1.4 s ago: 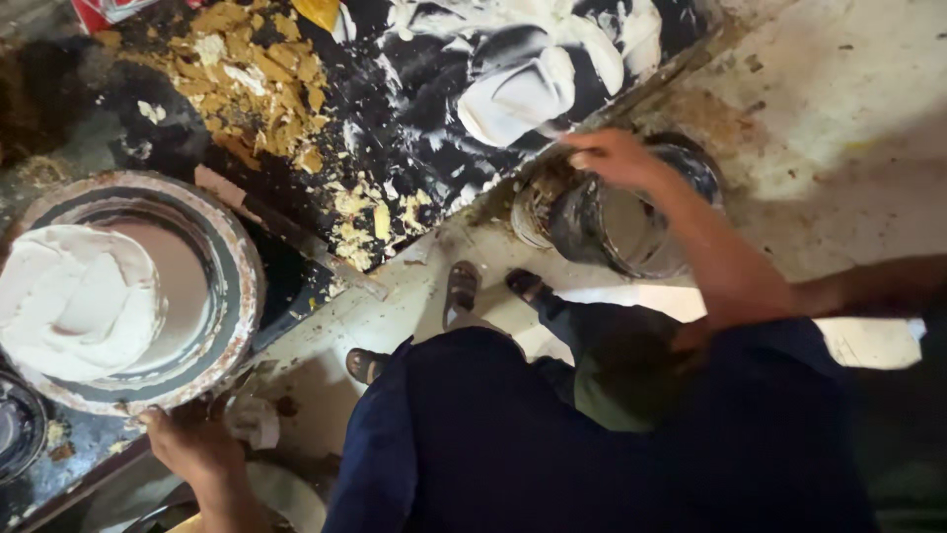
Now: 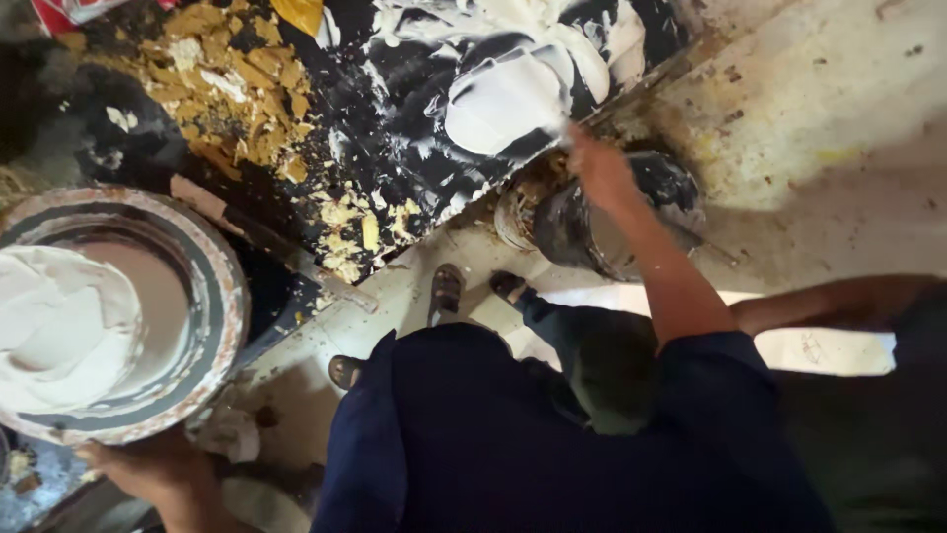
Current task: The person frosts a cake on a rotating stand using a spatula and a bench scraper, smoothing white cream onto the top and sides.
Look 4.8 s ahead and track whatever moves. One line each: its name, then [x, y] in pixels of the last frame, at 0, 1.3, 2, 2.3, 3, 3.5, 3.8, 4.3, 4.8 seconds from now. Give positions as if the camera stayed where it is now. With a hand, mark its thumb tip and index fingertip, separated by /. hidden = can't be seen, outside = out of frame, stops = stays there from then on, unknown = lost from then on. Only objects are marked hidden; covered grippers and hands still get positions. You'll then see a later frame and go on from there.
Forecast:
round striped cake turntable: [107, 314] [105, 319] [129, 294] [140, 290] [133, 295] [128, 283] [125, 290] [114, 272] [129, 303]
white frosted cake: [53, 329] [60, 339] [102, 280] [116, 277] [116, 283] [104, 263] [98, 274] [88, 263] [109, 293]
icing spatula with blue and yellow handle: [562, 124] [578, 142] [160, 300] [157, 194] [170, 300] [166, 286] [154, 314] [173, 253] [131, 326]
left hand: [80, 448]/[85, 382] [113, 448]/[110, 393] [142, 409]/[170, 377] [138, 412]/[157, 391] [140, 414]/[177, 390] [125, 402]/[159, 381] [122, 402]/[157, 371] [177, 379]/[209, 355] [134, 419]/[166, 384]
right hand: [577, 164]/[563, 131] [587, 169]/[587, 141] [247, 273]/[177, 285] [221, 183]/[176, 207] [262, 302]/[203, 295] [261, 295]/[205, 283] [249, 314]/[199, 306] [267, 259]/[213, 244] [229, 316]/[171, 312]

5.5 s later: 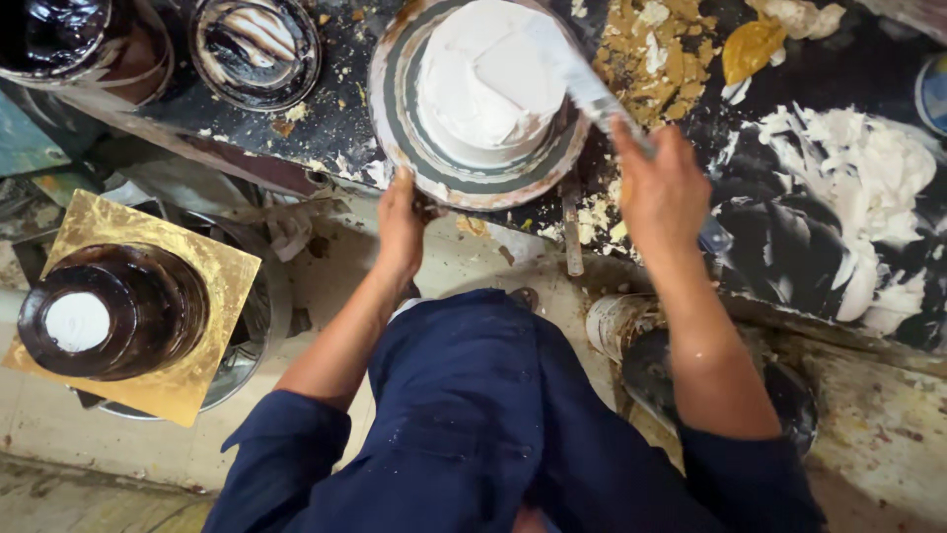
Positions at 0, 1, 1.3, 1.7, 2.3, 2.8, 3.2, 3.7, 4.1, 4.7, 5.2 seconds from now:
round striped cake turntable: [481, 99] [476, 105] [481, 103] [483, 106] [488, 110] [487, 106] [487, 99] [491, 99] [495, 92] [497, 89] [494, 84]
white frosted cake: [491, 78] [488, 81] [489, 78] [483, 84] [499, 87] [502, 85] [497, 77] [496, 76] [509, 71] [516, 65] [500, 60]
icing spatula with blue and yellow handle: [614, 118] [610, 119] [561, 160] [551, 160] [554, 170] [573, 149] [558, 164] [603, 135] [563, 154] [575, 139] [554, 142]
left hand: [404, 173]/[431, 178] [391, 168]/[415, 175] [444, 205]/[458, 208] [403, 170]/[423, 176] [380, 157]/[408, 164] [433, 192]/[457, 199] [424, 175]/[440, 185] [409, 166]/[430, 178] [429, 167]/[446, 175] [514, 218]/[523, 216] [473, 190]/[489, 205]
right hand: [621, 167]/[606, 126] [627, 160]/[610, 123] [585, 224]/[581, 185] [594, 206]/[580, 172] [601, 224]/[580, 187] [608, 215]/[592, 175] [594, 217]/[581, 179] [619, 194]/[612, 162] [584, 225]/[581, 182] [601, 208]/[597, 163] [571, 210]/[571, 166]

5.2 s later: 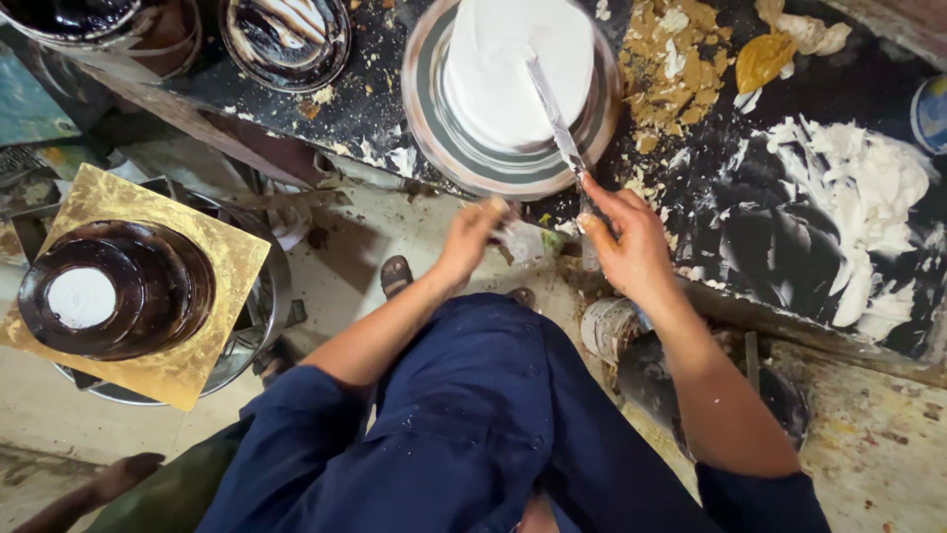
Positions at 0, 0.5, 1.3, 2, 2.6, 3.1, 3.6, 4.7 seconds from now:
round striped cake turntable: [512, 92] [522, 104] [471, 86] [477, 96] [472, 146] [467, 185] [521, 161] [511, 124]
white frosted cake: [519, 70] [539, 84] [471, 69] [477, 86] hidden hidden [537, 142] [521, 94]
icing spatula with blue and yellow handle: [570, 151] [626, 132] [739, 240] [816, 339] [760, 323] [760, 363] [632, 204] [621, 144]
left hand: [485, 194]/[500, 210] [429, 162]/[449, 167] [441, 189]/[451, 196] [388, 184]/[413, 182] unknown
right hand: [583, 219]/[586, 176] [629, 190]/[629, 149] [729, 293]/[742, 265] [773, 369]/[783, 347] [698, 358]/[720, 339] [741, 400]/[746, 379] [668, 258]/[657, 219] [659, 207]/[642, 163]

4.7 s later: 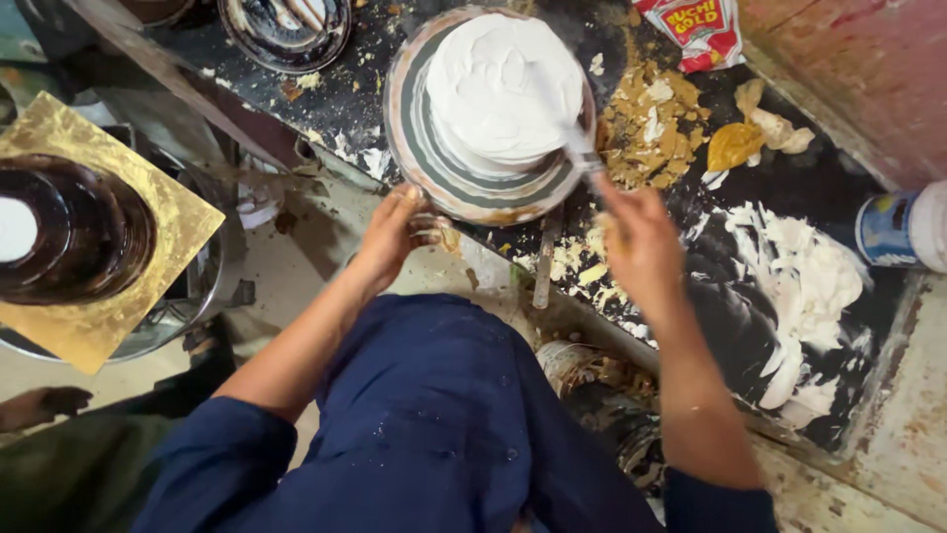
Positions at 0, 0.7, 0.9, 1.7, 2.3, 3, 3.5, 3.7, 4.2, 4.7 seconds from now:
round striped cake turntable: [490, 118] [500, 108] [497, 123] [523, 133] [419, 150] [513, 156] stops
white frosted cake: [505, 92] [520, 86] [514, 112] [542, 104] [418, 138] [545, 143] stops
icing spatula with blue and yellow handle: [582, 151] [553, 176] [613, 166] [620, 286] [624, 350] [715, 318] [658, 310] stops
long serrated knife: [546, 259] [546, 259] [546, 259] [546, 259] [546, 259] [546, 259] [670, 275] [656, 276] [701, 323] [775, 365]
left hand: [411, 191]/[425, 193] [365, 135]/[392, 133] [404, 183]/[427, 192] [439, 222]/[455, 227] [346, 196]/[368, 200] [497, 269]/[503, 272] [533, 353]/[536, 364] [501, 354]/[501, 353] [474, 316]/[471, 322] [459, 309]/[454, 315]
right hand: [608, 223]/[600, 179] [585, 241]/[576, 200] [622, 227]/[610, 188] [650, 323]/[652, 317] [597, 382]/[624, 355] [684, 334]/[721, 321] [582, 313]/[563, 297] [550, 295]/[550, 272] [606, 324]/[587, 330] [625, 373]/[653, 360]

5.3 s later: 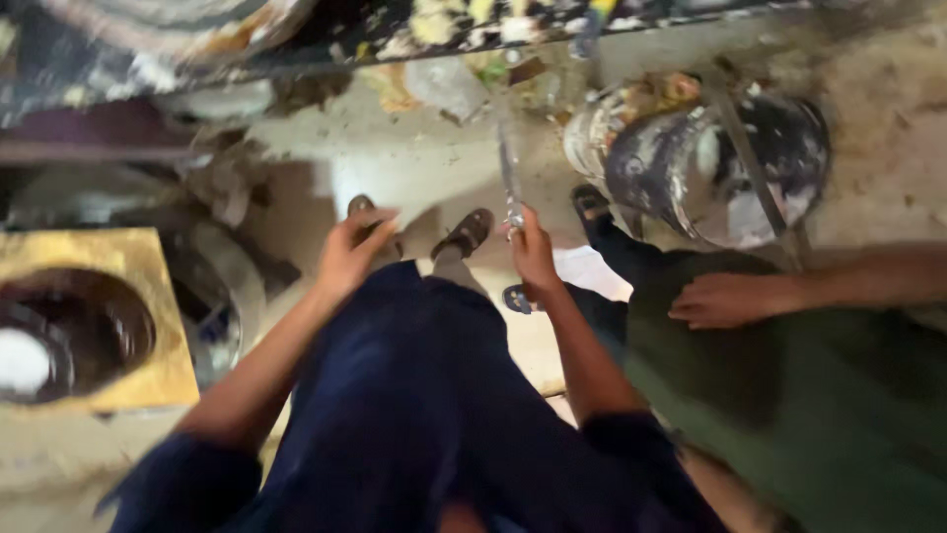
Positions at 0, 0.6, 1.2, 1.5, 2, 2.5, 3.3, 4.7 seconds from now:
round striped cake turntable: [170, 22] [296, 37] [305, 56] [291, 56] [279, 53] [285, 66] [280, 69] [275, 71]
white frosted cake: hidden hidden [101, 101] [80, 121] [57, 113] [55, 110] [50, 109] [38, 105]
long serrated knife: [507, 178] [366, 255] outside outside outside outside outside outside
left hand: [397, 227]/[400, 220] [143, 147]/[158, 163] [246, 172]/[278, 167] [173, 166]/[206, 134] [109, 150]/[191, 120] [86, 141]/[182, 111] [147, 160]/[237, 143] [150, 157]/[221, 143]
right hand: [519, 232]/[517, 206] [452, 270]/[430, 237] outside [15, 129]/[20, 125] [58, 126]/[59, 116] [89, 117]/[87, 106] [90, 122]/[87, 106] [112, 109]/[113, 92]

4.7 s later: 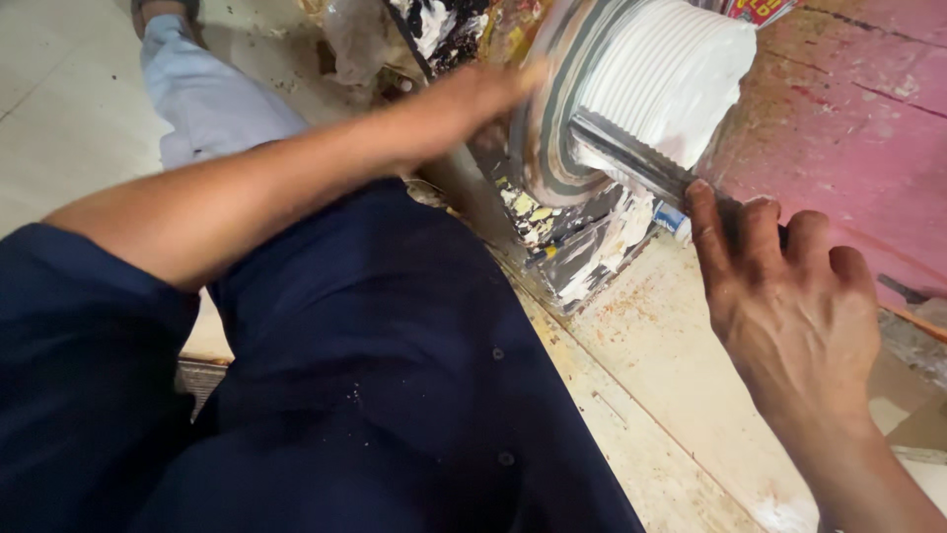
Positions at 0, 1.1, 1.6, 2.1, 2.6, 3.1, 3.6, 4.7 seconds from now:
round striped cake turntable: [589, 92] [596, 87] [608, 86] [599, 86] [592, 86] outside stops
white frosted cake: [663, 86] [666, 85] [677, 92] [684, 85] [690, 78] hidden hidden hidden
long serrated knife: [673, 182] [671, 196] [684, 198] [688, 189] [694, 193] [686, 303] [617, 297] [497, 260]
left hand: [529, 74]/[530, 94] outside outside unknown
right hand: [746, 258]/[707, 185] [744, 267]/[703, 191] [749, 269]/[712, 194] [753, 260]/[719, 192] [763, 264]/[721, 198] [665, 325]/[691, 299] [578, 294]/[612, 299] [482, 275]/[492, 267]

